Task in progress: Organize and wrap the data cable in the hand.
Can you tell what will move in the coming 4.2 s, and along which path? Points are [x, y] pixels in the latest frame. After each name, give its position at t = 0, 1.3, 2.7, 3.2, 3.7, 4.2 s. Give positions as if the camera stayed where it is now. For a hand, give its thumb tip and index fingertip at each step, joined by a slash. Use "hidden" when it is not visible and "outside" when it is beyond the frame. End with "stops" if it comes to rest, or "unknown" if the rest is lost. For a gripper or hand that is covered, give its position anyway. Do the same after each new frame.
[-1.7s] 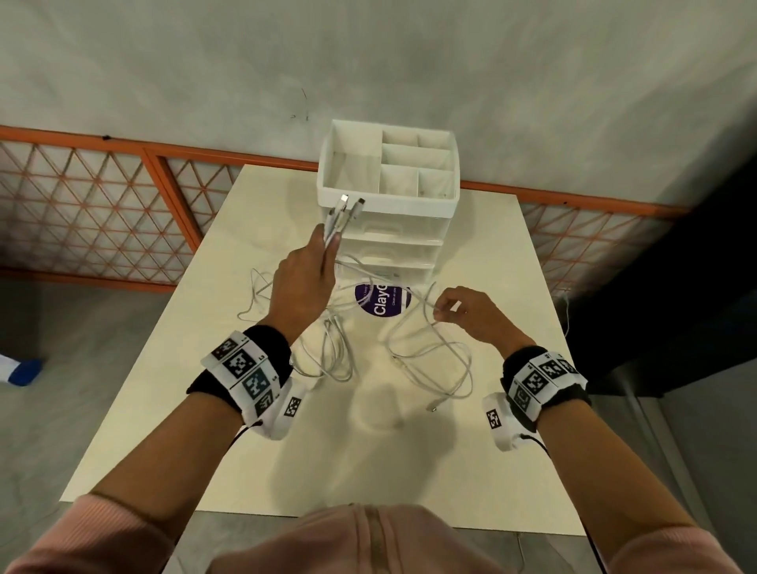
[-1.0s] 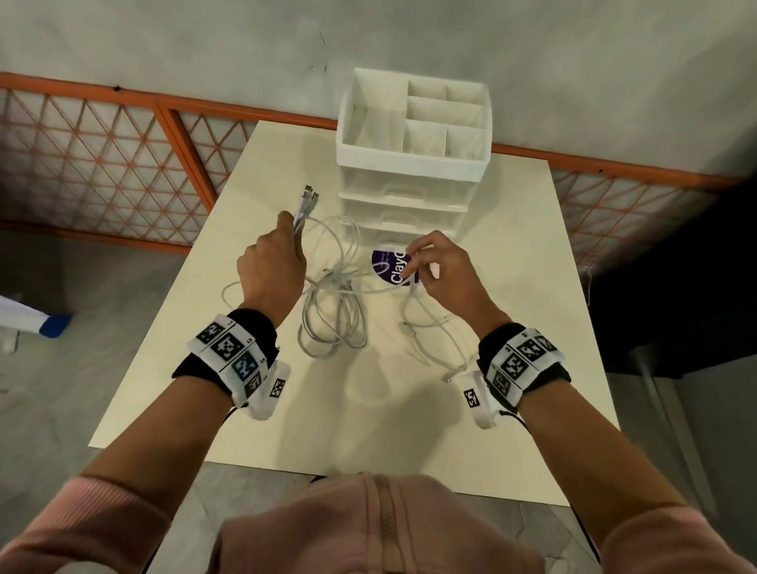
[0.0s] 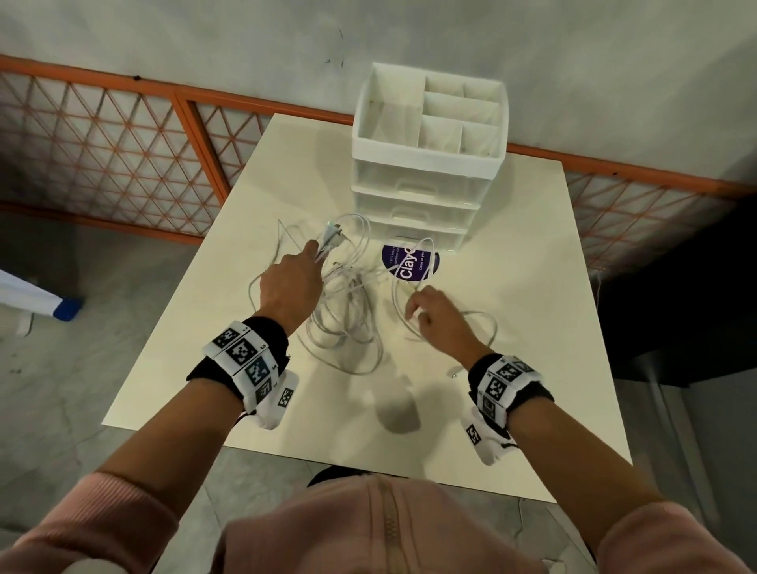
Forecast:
bunch of white data cables: [343, 296] [347, 270] [344, 273] [346, 264] [348, 258] [346, 258]
left hand: [320, 258]/[311, 252] [407, 246]/[395, 266] [418, 247]/[421, 269] [421, 247]/[436, 265] [424, 252]/[427, 279] [420, 231]/[433, 260]
right hand: [429, 319]/[408, 319] [393, 293]/[401, 285] [409, 228]/[420, 207] [427, 209]/[422, 192] [423, 216]/[416, 197] [422, 202]/[423, 168]

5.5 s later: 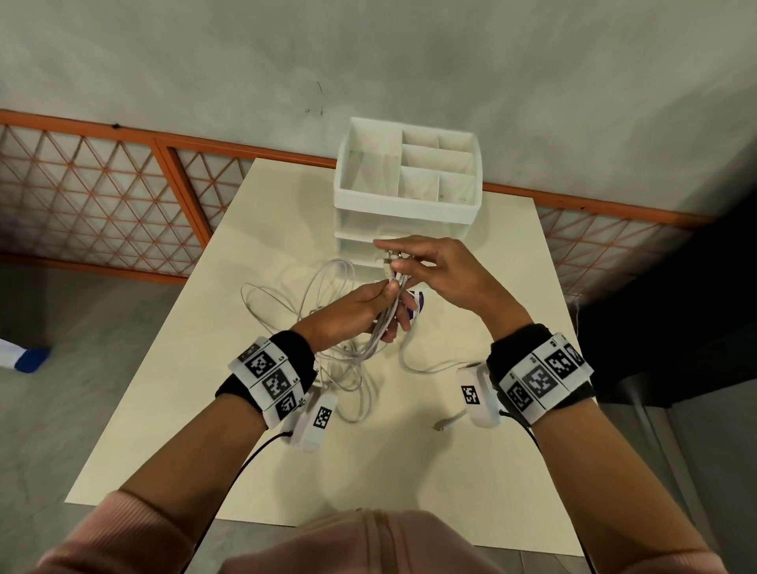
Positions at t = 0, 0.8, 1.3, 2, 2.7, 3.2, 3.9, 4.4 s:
bunch of white data cables: [349, 347] [361, 295] [397, 287] [417, 261] [424, 276] [400, 260] [444, 271] [424, 278]
left hand: [398, 279]/[412, 307] [330, 191]/[346, 224] [393, 307]/[370, 311] [327, 250]/[319, 263] [414, 276]/[420, 254] [344, 205]/[340, 205] [390, 223]/[396, 218] [343, 196]/[341, 199]
right hand: [393, 258]/[378, 239] [375, 321]/[392, 332] [408, 298]/[428, 299] [446, 277]/[463, 292] [422, 292]/[420, 287] [508, 276]/[504, 259] [443, 234]/[420, 235] [482, 253]/[468, 259]

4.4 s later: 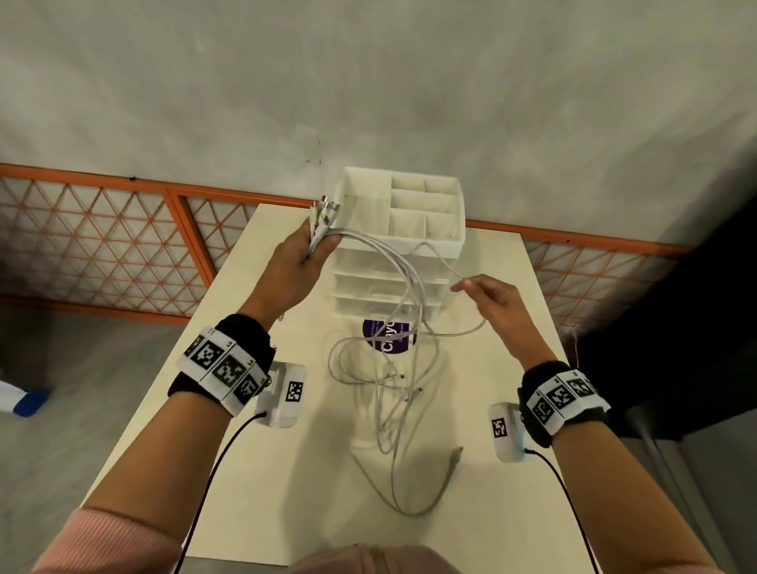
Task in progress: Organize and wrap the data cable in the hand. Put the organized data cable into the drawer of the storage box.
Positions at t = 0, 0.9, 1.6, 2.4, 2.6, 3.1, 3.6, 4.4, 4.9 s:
bunch of white data cables: [412, 308] [426, 314] [392, 303] [416, 293] [407, 278] [399, 266] [412, 321] [379, 371] [409, 367]
left hand: [335, 236]/[334, 239] [378, 274]/[369, 250] [319, 234]/[310, 232] [364, 235]/[353, 207] [341, 218]/[326, 203] [287, 228]/[277, 220] [334, 300]/[324, 297] [297, 222]/[309, 256] [345, 315]/[347, 362]
right hand: [466, 284]/[453, 290] [486, 214]/[458, 247] [474, 317]/[475, 339] [400, 248]/[394, 235] [390, 301]/[387, 305] [423, 306]/[447, 315] [470, 371]/[481, 351] [346, 334]/[350, 343] [369, 285]/[394, 317]

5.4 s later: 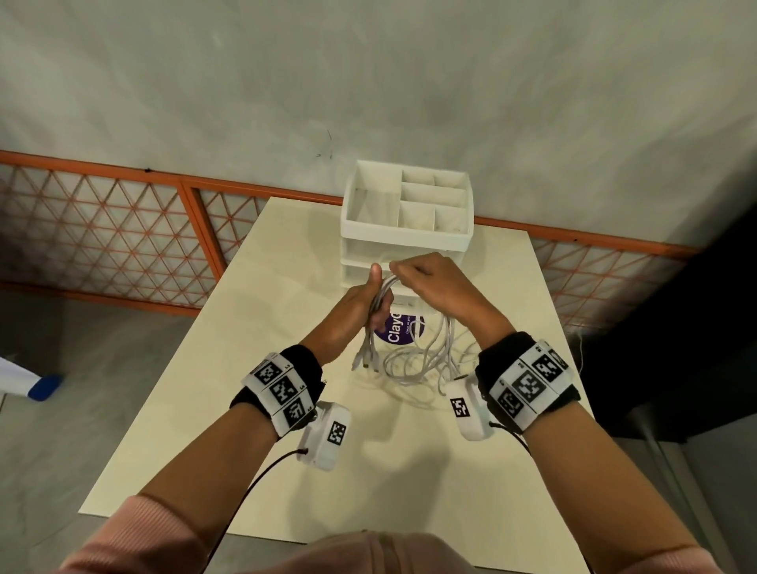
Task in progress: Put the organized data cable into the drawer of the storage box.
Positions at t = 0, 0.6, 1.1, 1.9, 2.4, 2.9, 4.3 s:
bunch of white data cables: [420, 353] [400, 287] [388, 301] [385, 325] [386, 321] [387, 325] [404, 292]
left hand: [381, 262]/[390, 316] [377, 246]/[381, 269] [377, 243]/[379, 275] [362, 236]/[354, 252] [369, 221]/[361, 237] [344, 220]/[340, 234] [417, 260]/[407, 298]
right hand: [389, 264]/[409, 293] [404, 263]/[411, 310] [389, 278]/[385, 324] [416, 319]/[436, 346] [422, 313]/[421, 336] [415, 327]/[405, 342] [427, 287]/[437, 295]

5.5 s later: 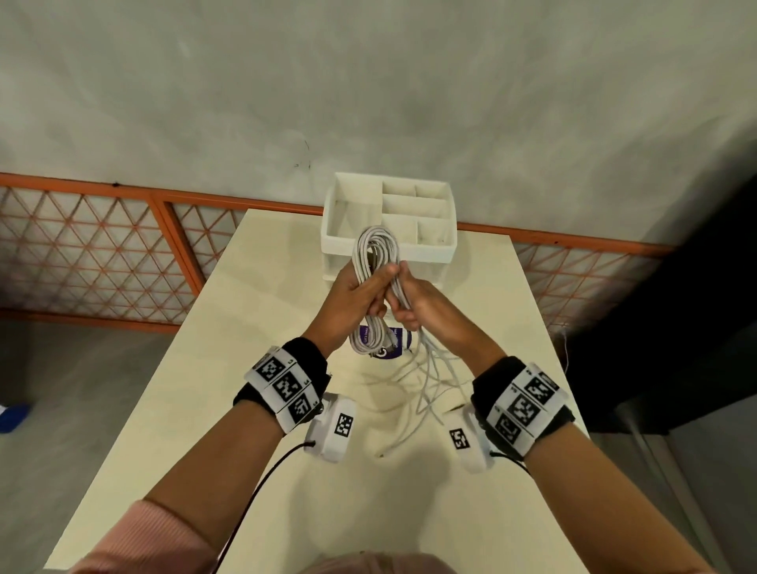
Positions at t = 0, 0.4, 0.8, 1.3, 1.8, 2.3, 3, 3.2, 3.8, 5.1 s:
bunch of white data cables: [376, 284] [375, 295] [343, 272] [345, 298] [371, 286] [379, 308] [396, 326] [390, 329] [386, 301] [387, 306]
left hand: [392, 261]/[389, 292] [391, 264]/[390, 300] [326, 238]/[342, 255] [322, 240]/[335, 258] [392, 255]/[383, 274] [401, 279]/[404, 302] [424, 276]/[427, 312] [417, 307]/[411, 324] [405, 263]/[412, 292] [396, 270]/[410, 288]
right hand: [400, 258]/[395, 306] [392, 263]/[381, 326] [374, 292]/[363, 287] [371, 347]/[349, 310] [394, 309]/[395, 291] [387, 324]/[407, 272] [394, 258]/[413, 240] [387, 259]/[415, 243] [413, 260]/[395, 265] [398, 268]/[401, 264]

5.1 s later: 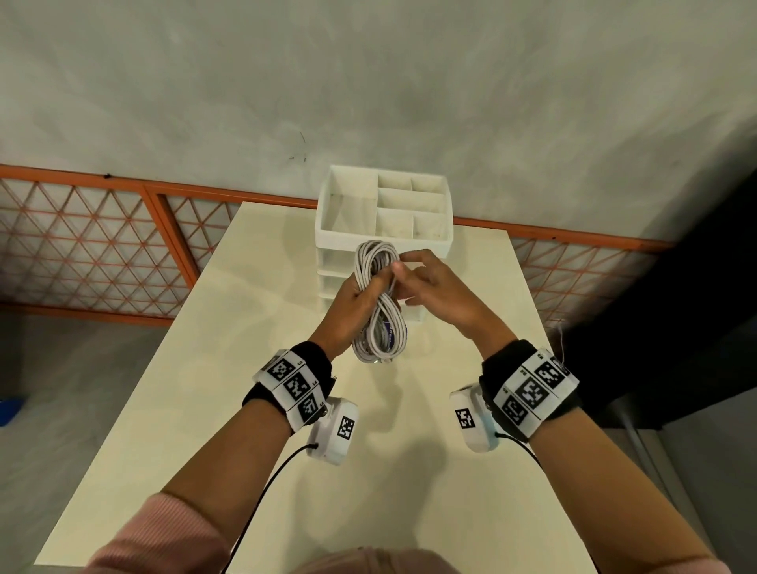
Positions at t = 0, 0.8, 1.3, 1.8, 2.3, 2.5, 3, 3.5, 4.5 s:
bunch of white data cables: [381, 302] [393, 292] [395, 309] [389, 318] [392, 337] [404, 331] [424, 310] [374, 301] [382, 291]
translucent plastic drawer: [405, 311] [405, 311] [405, 311] [405, 311] [405, 311] [405, 311] [378, 294] [362, 305] [360, 303]
left hand: [390, 265]/[404, 284] [408, 265]/[415, 283] [406, 277]/[415, 276] [394, 251]/[385, 282] [385, 289]/[382, 303] [396, 278]/[402, 300] [364, 292]/[383, 308] [362, 310]/[384, 319] [361, 308]/[384, 319]
right hand: [392, 263]/[395, 259] [375, 333]/[366, 315] [381, 353]/[381, 348] [388, 352]/[404, 349] [388, 357]/[398, 339] [401, 357]/[407, 347] [422, 333]/[418, 318] [384, 314]/[386, 303] [362, 299]/[382, 290]

